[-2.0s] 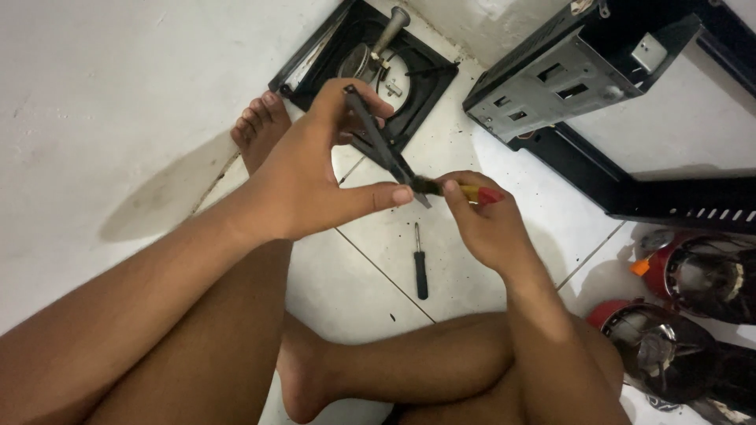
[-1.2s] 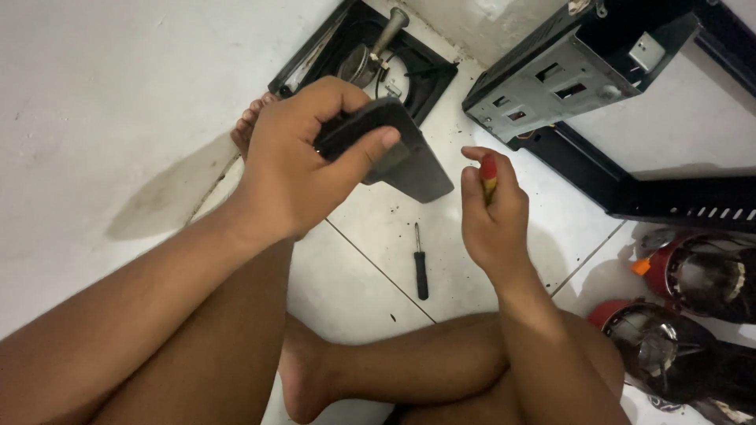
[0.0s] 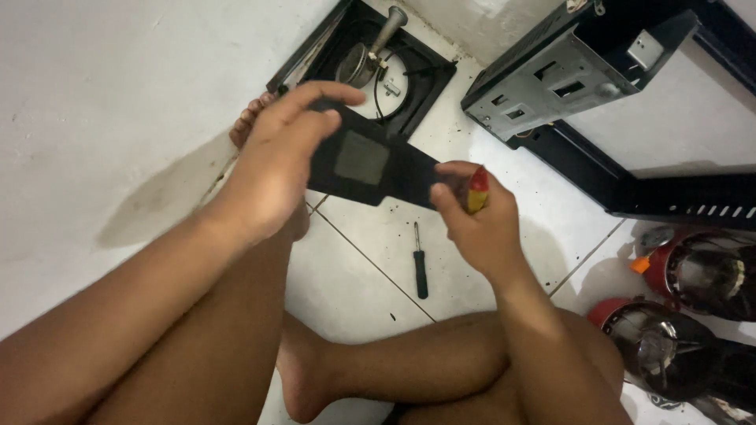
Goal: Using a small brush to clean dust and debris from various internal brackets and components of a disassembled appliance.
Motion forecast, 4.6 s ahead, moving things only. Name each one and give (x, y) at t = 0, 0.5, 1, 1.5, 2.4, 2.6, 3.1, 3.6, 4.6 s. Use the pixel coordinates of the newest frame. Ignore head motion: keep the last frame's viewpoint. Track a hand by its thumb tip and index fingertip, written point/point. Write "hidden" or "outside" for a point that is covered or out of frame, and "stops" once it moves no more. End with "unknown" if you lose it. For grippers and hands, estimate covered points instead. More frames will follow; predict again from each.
long black flat appliance panel: (399, 172) (434, 181) (438, 180) (443, 176) (425, 186) (426, 190) (429, 195) (430, 194) (415, 167)
yellow paintbrush with red tip: (476, 201) (453, 216) (457, 221) (460, 215) (469, 219) (466, 224) (467, 227) (471, 223) (514, 200)
left hand: (329, 119)/(364, 100) (379, 160)/(409, 137) (383, 170)/(415, 145) (383, 172)/(418, 145) (389, 168)/(416, 145) (397, 175)/(423, 149) (408, 186)/(433, 158) (406, 183)/(431, 152) (345, 117)/(368, 107)
right hand: (434, 195)/(439, 169) (397, 226)/(435, 162) (404, 220)/(440, 167) (405, 213)/(454, 165) (439, 185)/(444, 167) (440, 187)/(443, 174) (446, 193)/(451, 188) (448, 185)/(452, 172) (506, 179)/(484, 157)

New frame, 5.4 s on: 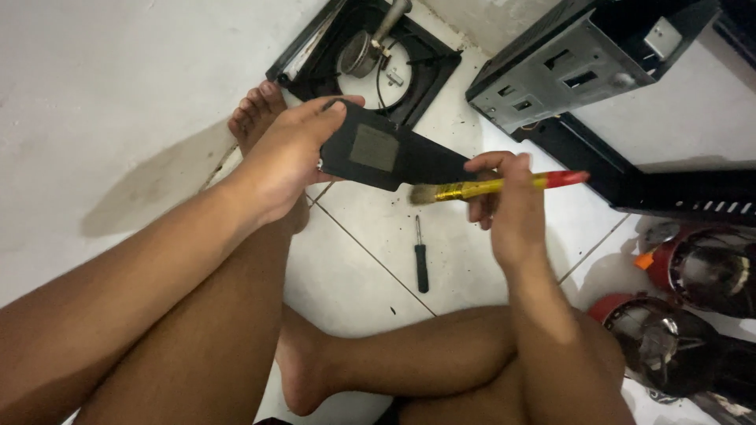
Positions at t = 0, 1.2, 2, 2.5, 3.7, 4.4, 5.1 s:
long black flat appliance panel: (416, 158) (404, 153) (417, 146) (412, 142) (419, 130) (410, 126) (404, 127)
yellow paintbrush with red tip: (496, 185) (468, 168) (436, 185) (427, 194) (444, 175) (506, 169) (508, 160)
left hand: (338, 108)/(367, 105) (330, 104)/(356, 103) (327, 109)/(351, 96) (326, 105)/(350, 92) (330, 103)/(352, 81) (322, 98)/(344, 79) (337, 106)/(352, 74)
right hand: (524, 162)/(465, 167) (462, 165)/(450, 159) (425, 195)/(419, 178) (412, 208)/(404, 195) (439, 184)/(429, 162) (488, 161)/(482, 153) (505, 155)/(495, 147)

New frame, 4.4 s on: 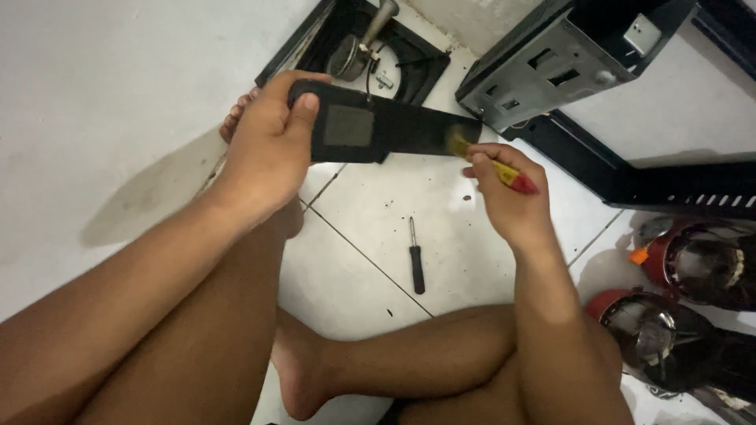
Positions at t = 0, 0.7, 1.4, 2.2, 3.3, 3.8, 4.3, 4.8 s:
long black flat appliance panel: (396, 126) (389, 126) (420, 148) (416, 178) (433, 196) (430, 187) (430, 188) (434, 192)
yellow paintbrush with red tip: (494, 166) (496, 158) (533, 161) (513, 194) (491, 182) (502, 163) stops
left hand: (306, 100)/(328, 81) (321, 107)/(335, 75) (386, 163)/(405, 132) (383, 258)/(408, 242) (374, 262)/(410, 252) (371, 257)/(405, 245) (362, 255)/(403, 245) (370, 259)/(408, 251)
right hand: (475, 159)/(470, 152) (493, 154)/(483, 145) (527, 154)/(515, 150) (501, 190)/(489, 187) (485, 179)/(478, 178) (489, 163)/(486, 159) (496, 161)/(489, 158) (490, 159)/(487, 153)

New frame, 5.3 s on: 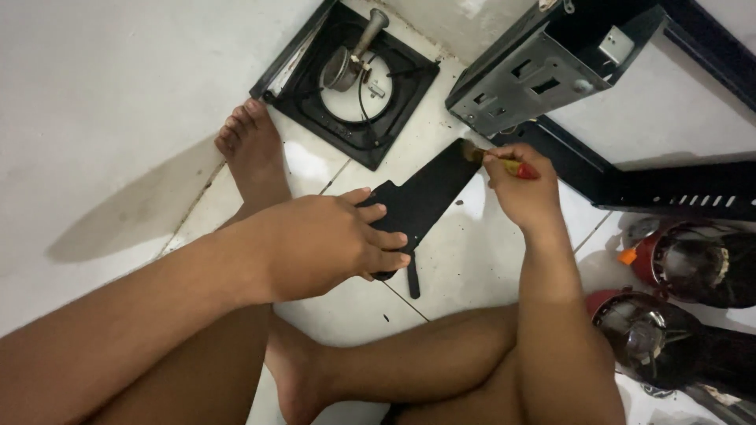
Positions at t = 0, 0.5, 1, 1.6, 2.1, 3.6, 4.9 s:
long black flat appliance panel: (425, 198) (423, 201) (422, 197) (425, 186) (414, 239) (372, 154) (389, 139)
yellow paintbrush with red tip: (502, 163) (500, 169) (487, 177) (498, 175) (453, 187) (471, 175) (402, 195)
left hand: (357, 271)/(397, 258) (365, 268)/(402, 260) (358, 265)/(397, 255) (357, 246)/(404, 239) (392, 383)/(402, 334) (354, 144)/(362, 115) (380, 153)/(419, 95)
right hand: (489, 162)/(489, 158) (492, 169)/(486, 165) (479, 172)/(471, 169) (473, 170)/(469, 168) (428, 196)/(443, 193) (468, 192)/(456, 160) (383, 206)/(393, 211)

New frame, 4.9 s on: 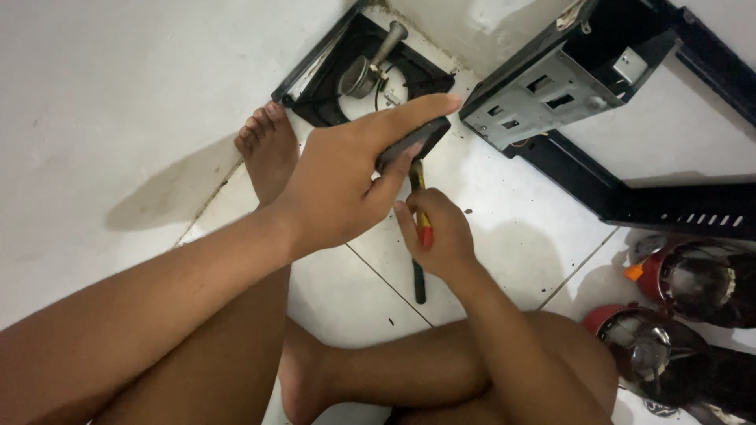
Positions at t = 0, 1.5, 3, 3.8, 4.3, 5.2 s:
yellow paintbrush with red tip: (419, 198) (431, 212) (419, 229) (401, 218) (403, 210) (462, 217)
left hand: (406, 155)/(448, 100) (413, 155)/(460, 112) (405, 138)/(449, 84) (402, 142)/(447, 92) stops
right hand: (400, 208)/(409, 215) (403, 220)/(416, 222) (408, 232)/(403, 241) (383, 211)/(383, 221) (387, 207)/(386, 217) (445, 236)/(442, 240)

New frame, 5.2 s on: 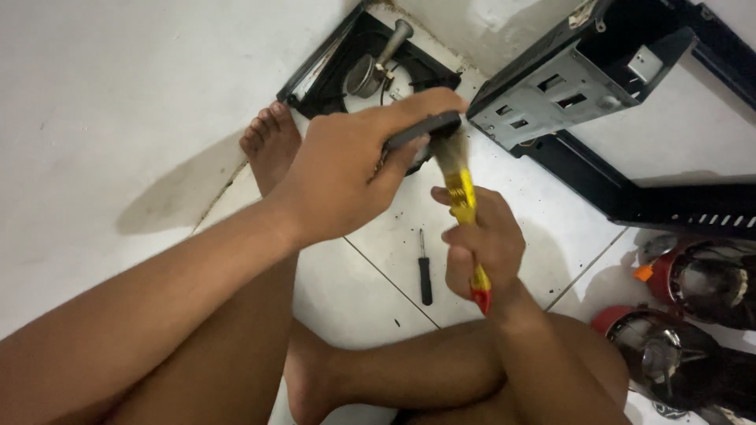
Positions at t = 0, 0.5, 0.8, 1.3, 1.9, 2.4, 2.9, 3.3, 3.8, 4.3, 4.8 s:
long black flat appliance panel: (423, 135) (392, 147) (368, 163) (373, 164) (408, 110) (443, 159) (438, 176) (423, 175) (388, 130) (391, 126) (405, 130)
yellow paintbrush with red tip: (467, 218) (457, 189) (472, 197) (442, 218) (451, 202) (455, 199) (438, 253) (452, 220) (485, 177) (449, 200) (462, 190)
left hand: (410, 146)/(455, 98) (378, 131)/(403, 90) (345, 106)/(346, 104) (348, 96)/(347, 97) (369, 177)/(366, 161) (414, 212)/(411, 189) (425, 232)/(396, 206) (406, 195)/(405, 194) (366, 172)/(377, 147) (366, 149)/(380, 139) (373, 153)/(384, 149)
right hand: (449, 238)/(446, 242) (436, 183)/(436, 188) (453, 194)/(439, 158) (411, 212)/(399, 211) (428, 189)/(414, 185) (433, 184)/(418, 180) (416, 203)/(410, 197) (438, 200)/(422, 198) (512, 157)/(483, 171) (456, 189)/(435, 197) (479, 177)/(455, 182)

